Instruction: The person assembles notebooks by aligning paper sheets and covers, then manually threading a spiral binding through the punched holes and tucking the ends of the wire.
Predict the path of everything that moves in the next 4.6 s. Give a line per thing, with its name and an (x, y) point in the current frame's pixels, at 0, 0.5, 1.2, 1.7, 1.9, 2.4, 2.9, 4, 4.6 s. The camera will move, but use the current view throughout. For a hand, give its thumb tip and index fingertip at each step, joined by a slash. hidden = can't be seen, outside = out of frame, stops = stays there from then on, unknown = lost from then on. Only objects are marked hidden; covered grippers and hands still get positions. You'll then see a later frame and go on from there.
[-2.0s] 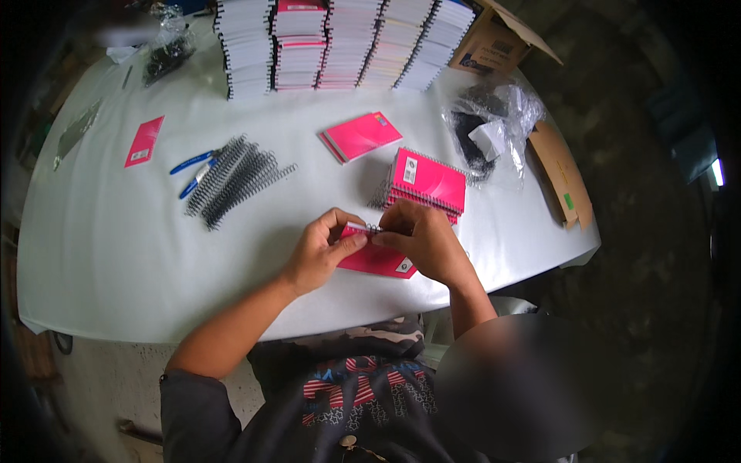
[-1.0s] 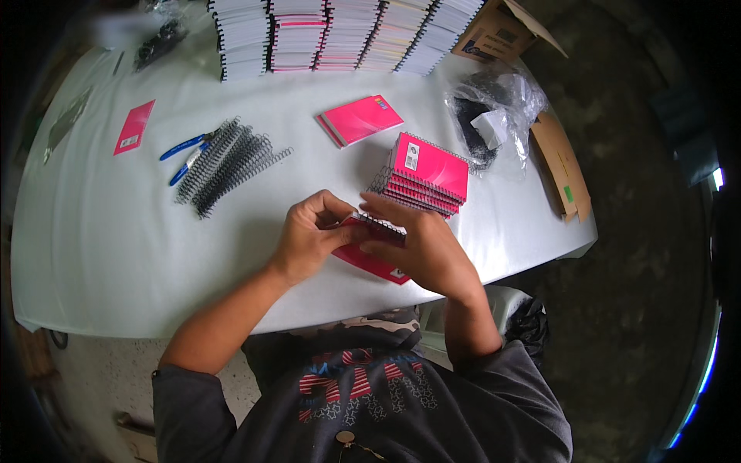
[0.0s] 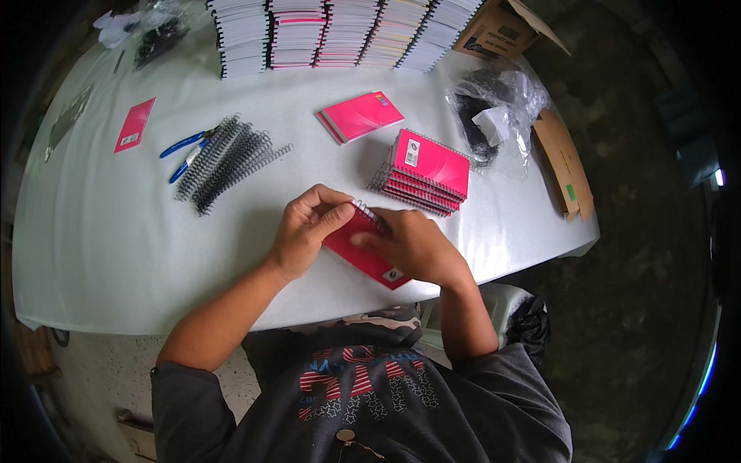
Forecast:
pink notebook: (368, 248) (369, 238) (368, 259) (488, 179) (490, 164) (440, 164) (433, 156) (439, 160) (439, 160)
pink notebook: (361, 116) (361, 116) (361, 116) (361, 116) (361, 116) (361, 116) (361, 116) (322, 205) (316, 214)
black spiral coil: (377, 220) (373, 208) (382, 243) (505, 207) (515, 143) (456, 147) (447, 138) stops
left hand: (345, 207)/(348, 204) (348, 209)/(350, 203) (343, 241)/(341, 234) (430, 190)/(419, 151) (462, 144)/(455, 110) (399, 148)/(386, 150) (387, 131)/(384, 124) (294, 216)/(292, 197) (239, 173)/(229, 167)
right hand: (364, 237)/(369, 219) (371, 221)/(376, 204) (367, 252)/(371, 235) (506, 165)/(507, 162) (491, 141)/(502, 119) (453, 169)/(463, 169) (462, 165)/(462, 160) (336, 214)/(331, 199) (338, 217)/(321, 199)

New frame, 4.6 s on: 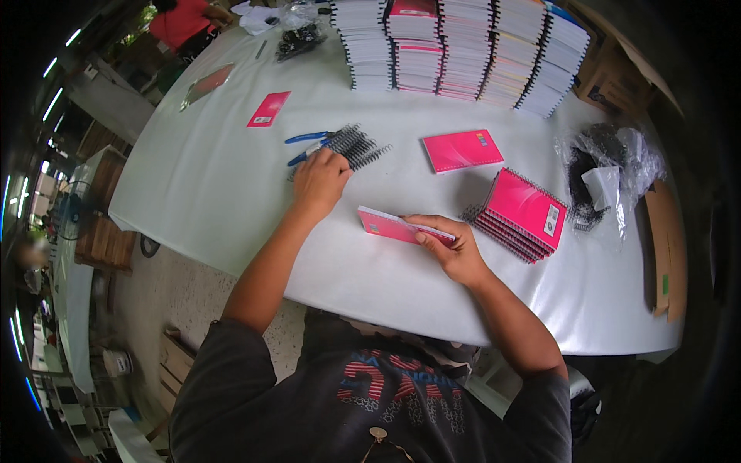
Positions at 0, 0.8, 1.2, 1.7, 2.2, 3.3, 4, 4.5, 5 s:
pink notebook: (403, 229) (407, 221) (406, 221) (407, 220) (415, 213) (414, 221) (415, 222) (408, 209) (422, 213)
black spiral coil: hidden hidden hidden hidden hidden (323, 228) (257, 230) (278, 230) (316, 205)
left hand: (350, 175)/(342, 167) (323, 149)/(315, 149) (338, 151)/(326, 151) (352, 169)/(337, 161) (352, 163)/(352, 177) (348, 187)/(348, 210) (293, 244)/(293, 238) (297, 248)/(304, 227) (311, 222)/(312, 212)
right hand: (418, 237)/(408, 216) (419, 231)/(410, 210) (417, 231)/(408, 212) (418, 230)/(409, 212) (424, 222)/(418, 202) (425, 228)/(417, 210) (418, 229)/(416, 209) (415, 220)/(412, 196) (424, 220)/(423, 197)

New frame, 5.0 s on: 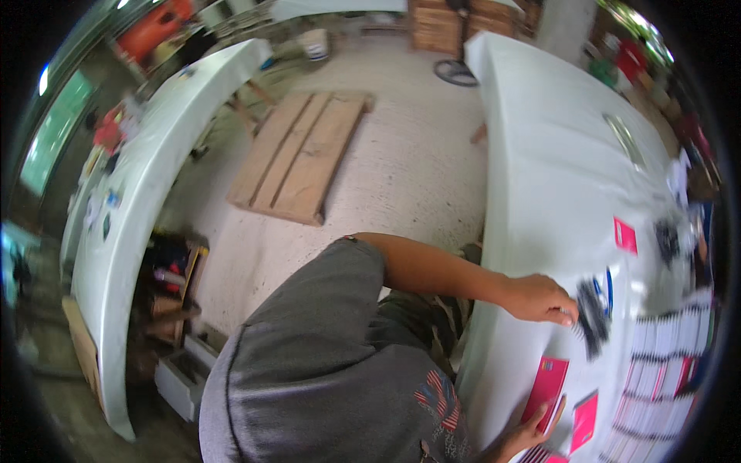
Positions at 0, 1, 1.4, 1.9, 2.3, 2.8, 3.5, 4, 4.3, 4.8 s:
pink notebook: (545, 395) (546, 387) (539, 382) (531, 385) (516, 385) (501, 387) (522, 383) (517, 381) (518, 393) (523, 392)
black spiral coil: (575, 326) (556, 318) (547, 321) (550, 315) (535, 331) (527, 345) (550, 329) (546, 371) (543, 337) (538, 362)
left hand: (564, 325)/(567, 319) (558, 321)/(547, 319) (543, 338)/(554, 338) (499, 378)/(558, 345) (454, 389)/(511, 363) (485, 398)/(545, 360) (552, 371)/(548, 357) (552, 390)/(590, 353) (462, 399)/(524, 383) (467, 409)/(527, 390)
right hand: (548, 405)/(561, 397) (535, 392)/(549, 382) (525, 391)/(542, 379) (515, 399)/(539, 387) (501, 400)/(525, 386) (489, 397)/(513, 383) (520, 388)/(529, 375) (509, 389)/(527, 376) (511, 396)/(534, 387) (503, 396)/(531, 387)

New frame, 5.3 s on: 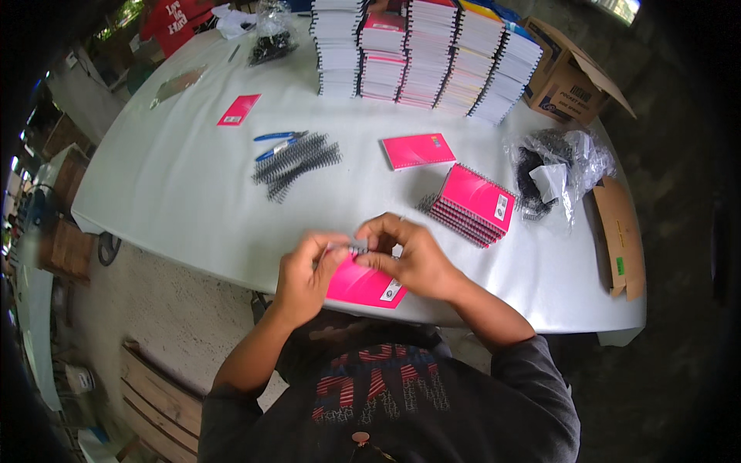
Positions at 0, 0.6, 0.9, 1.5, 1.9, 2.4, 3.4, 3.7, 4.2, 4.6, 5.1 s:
pink notebook: (365, 281) (348, 260) (348, 262) (350, 268) (397, 259) (493, 182) (480, 197) stops
pink notebook: (418, 150) (418, 150) (418, 150) (418, 150) (418, 150) (418, 150) (373, 201) (375, 226) (360, 232) (368, 218) (366, 218)
black spiral coil: (359, 248) (337, 231) (336, 229) (346, 240) (408, 232) (484, 202) (473, 215) stops
left hand: (353, 264)/(352, 235) (324, 234)/(328, 221) (323, 234)/(327, 218) (329, 241)/(337, 228) (378, 250)/(379, 212) (481, 155)/(473, 142) (362, 199)/(360, 191) (337, 229)/(339, 219) (307, 157)/(296, 157) (307, 189)/(315, 199) (314, 184)/(311, 208)
right hand: (363, 274)/(352, 227) (341, 244)/(343, 233) (341, 236)/(342, 227) (351, 247)/(352, 237) (404, 237)/(408, 229) (508, 208)/(526, 208) (379, 220)/(386, 182) (381, 234)/(374, 217) (377, 233)/(365, 215) (380, 221)/(372, 202) (380, 220)/(371, 203)

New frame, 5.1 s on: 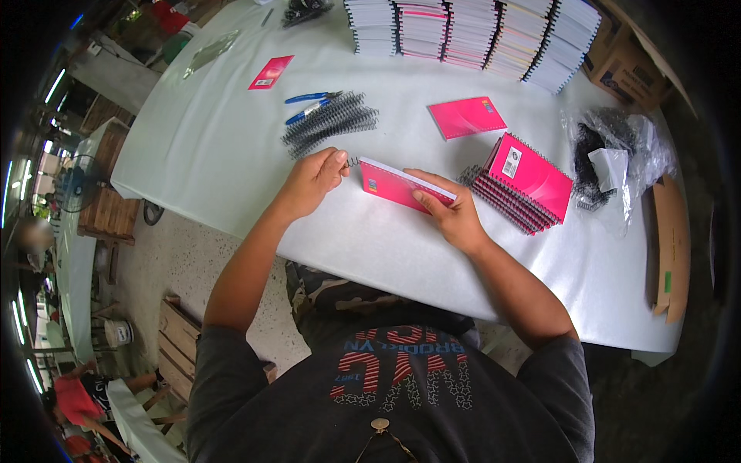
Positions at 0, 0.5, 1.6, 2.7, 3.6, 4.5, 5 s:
pink notebook: (404, 188) hidden (406, 193) (405, 188) (400, 202) (394, 220) (396, 224)
black spiral coil: (338, 166) (325, 169) (313, 215) (335, 172) (314, 176) (297, 219) (296, 204)
left hand: (342, 152)/(341, 177) (348, 162)/(340, 171) (349, 164)/(364, 169) (334, 181)/(335, 181) (344, 183)/(345, 163) (353, 218)/(349, 199) (383, 238)/(368, 189)

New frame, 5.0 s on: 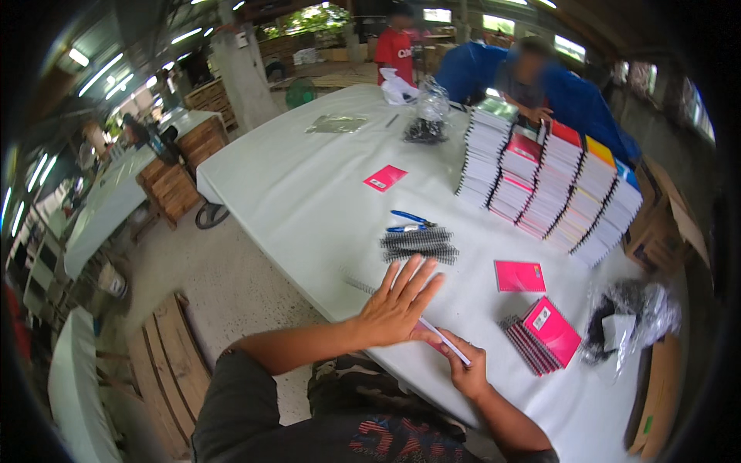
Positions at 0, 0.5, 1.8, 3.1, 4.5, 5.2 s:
pink notebook: (440, 340) (423, 360) hidden (451, 353) (557, 335) (549, 331)
black spiral coil: (376, 294) (379, 314) hidden (468, 343) (565, 317) (564, 315)
left hand: (429, 346)/(434, 306) (405, 402)/(413, 362) (462, 368)/(474, 338) (440, 329)/(443, 321) (550, 340)/(550, 312) (538, 307)/(530, 304)
right hand: (444, 347)/(441, 332) (432, 368)/(426, 342) (443, 375)/(475, 315) (448, 339)/(464, 336) (584, 309)/(595, 294) (563, 347)/(576, 349)

